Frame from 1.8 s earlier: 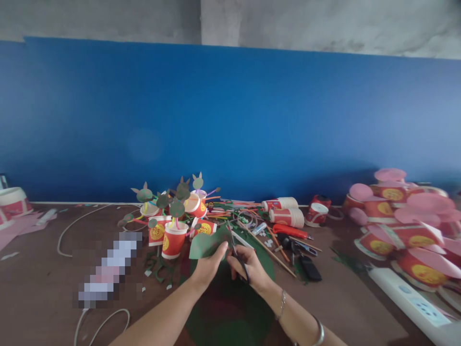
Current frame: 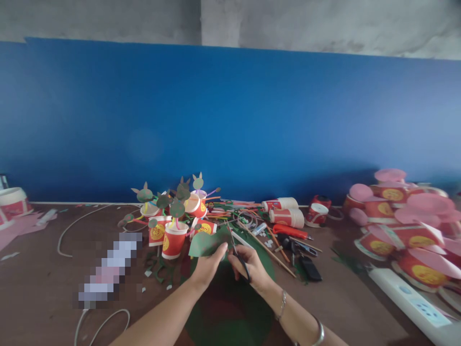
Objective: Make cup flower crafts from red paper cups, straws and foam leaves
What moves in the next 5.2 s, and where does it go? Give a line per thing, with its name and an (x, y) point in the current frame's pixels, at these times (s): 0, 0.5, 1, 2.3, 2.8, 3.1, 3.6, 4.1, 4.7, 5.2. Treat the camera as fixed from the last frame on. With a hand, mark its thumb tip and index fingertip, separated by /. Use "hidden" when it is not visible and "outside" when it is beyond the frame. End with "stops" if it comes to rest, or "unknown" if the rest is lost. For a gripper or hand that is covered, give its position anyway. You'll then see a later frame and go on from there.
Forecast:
green foam sheet piece: (207, 241) (205, 237) (204, 231) (204, 238) (205, 238) (205, 238) (204, 237) (204, 234) stops

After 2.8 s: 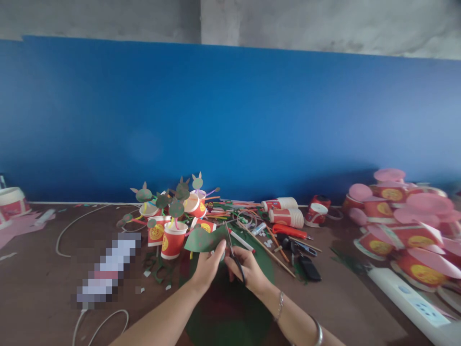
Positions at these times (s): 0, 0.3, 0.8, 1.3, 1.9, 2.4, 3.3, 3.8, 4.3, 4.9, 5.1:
green foam sheet piece: (204, 238) (204, 238) (203, 237) (203, 234) (204, 233) (205, 233) (205, 232) (205, 229) (207, 228) (209, 226) (209, 226)
left hand: (226, 241)/(227, 248) (225, 241)/(227, 245) (223, 241)/(225, 241) (223, 240)/(225, 240) (223, 241)/(225, 248) (224, 241)/(227, 246) (223, 241)/(227, 246) (221, 239)/(224, 240) (222, 240)/(225, 241) (221, 239)/(223, 237) (221, 239)/(223, 236)

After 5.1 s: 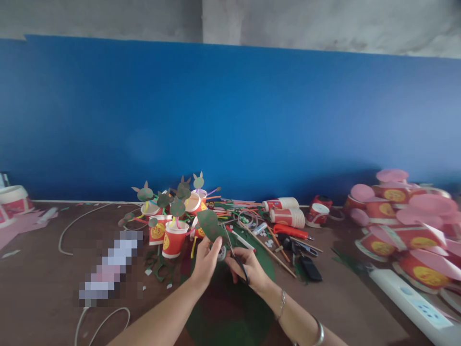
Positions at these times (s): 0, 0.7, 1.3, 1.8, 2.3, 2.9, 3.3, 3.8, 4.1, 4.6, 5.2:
green foam sheet piece: (210, 225) (213, 220) (215, 220) (217, 219) (219, 216) (224, 217) (229, 218) (231, 220) (235, 221) (236, 222) (240, 227)
left hand: (222, 238)/(224, 236) (218, 235)/(221, 240) (224, 239)/(226, 243) (222, 238)/(225, 240) (221, 237)/(224, 240) (223, 238)/(222, 246) (218, 234)/(216, 247) (222, 238)/(222, 247) (223, 239)/(221, 249) stops
right hand: (223, 260)/(228, 266) (224, 258)/(227, 267) (224, 260)/(228, 262) (224, 259)/(229, 261) (223, 260)/(228, 262) (224, 258)/(229, 262) (224, 258)/(228, 263) (224, 258)/(229, 254) (225, 257)/(231, 236) (224, 257)/(230, 238) (225, 256)/(229, 241)

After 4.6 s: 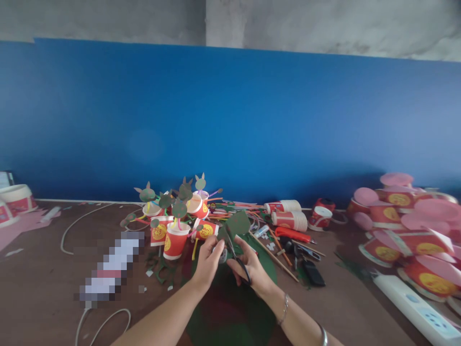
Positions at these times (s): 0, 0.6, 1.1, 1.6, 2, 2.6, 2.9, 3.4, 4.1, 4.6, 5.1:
black-handled scissors: (236, 256) (236, 256) (236, 255) (236, 255) (238, 254) (256, 246) (246, 250) (234, 257) stops
green foam sheet piece: (238, 225) (242, 230) (242, 231) (243, 234) (244, 236) (251, 240) stops
left hand: (224, 242)/(223, 251) (225, 242)/(221, 252) (223, 241)/(219, 252) (222, 238)/(220, 249) (222, 237)/(221, 248) (222, 239)/(220, 249) (231, 248)/(227, 255) (223, 242)/(222, 250) stops
right hand: (226, 260)/(231, 240) (226, 259)/(231, 243) (226, 258)/(231, 243) (227, 258)/(230, 243) (227, 257)/(228, 251) (245, 241)/(261, 228) (235, 249)/(239, 239) (224, 262)/(226, 264) (224, 263)/(228, 266) stops

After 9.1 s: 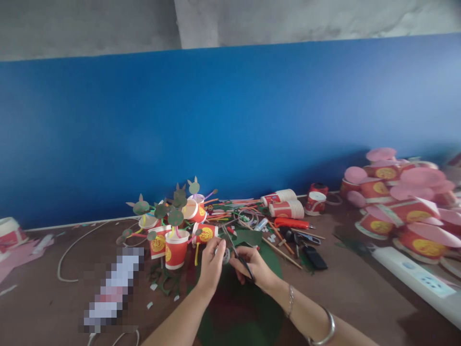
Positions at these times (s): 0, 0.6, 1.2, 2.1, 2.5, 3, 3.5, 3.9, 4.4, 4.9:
black-handled scissors: (237, 255) (237, 255) (237, 255) (237, 255) (236, 255) (236, 255) (236, 256) (257, 239) (262, 235) (262, 237)
green foam sheet piece: (249, 236) (249, 236) (249, 236) (249, 236) (249, 236) (249, 236) (249, 236) (249, 236) (247, 236) (243, 229)
small green foam leaf cutout: (225, 239) (225, 239) (223, 237) (221, 236) (223, 239) (223, 238) (222, 238) (237, 253) hidden hidden
left hand: (224, 241)/(224, 252) (223, 241)/(224, 252) (222, 240)/(222, 251) (221, 239)/(221, 251) (223, 241)/(224, 251) (222, 241)/(223, 252) (221, 240)/(221, 251) (233, 256)/(232, 260) (239, 244)/(237, 241) (234, 240)/(230, 240)
right hand: (227, 264)/(232, 264) (228, 264)/(233, 265) (227, 263)/(233, 265) (227, 264)/(233, 265) (228, 264)/(232, 264) (228, 264)/(234, 266) (227, 264)/(233, 266) (247, 236)/(248, 242) (255, 231)/(255, 240) (252, 233)/(254, 235)

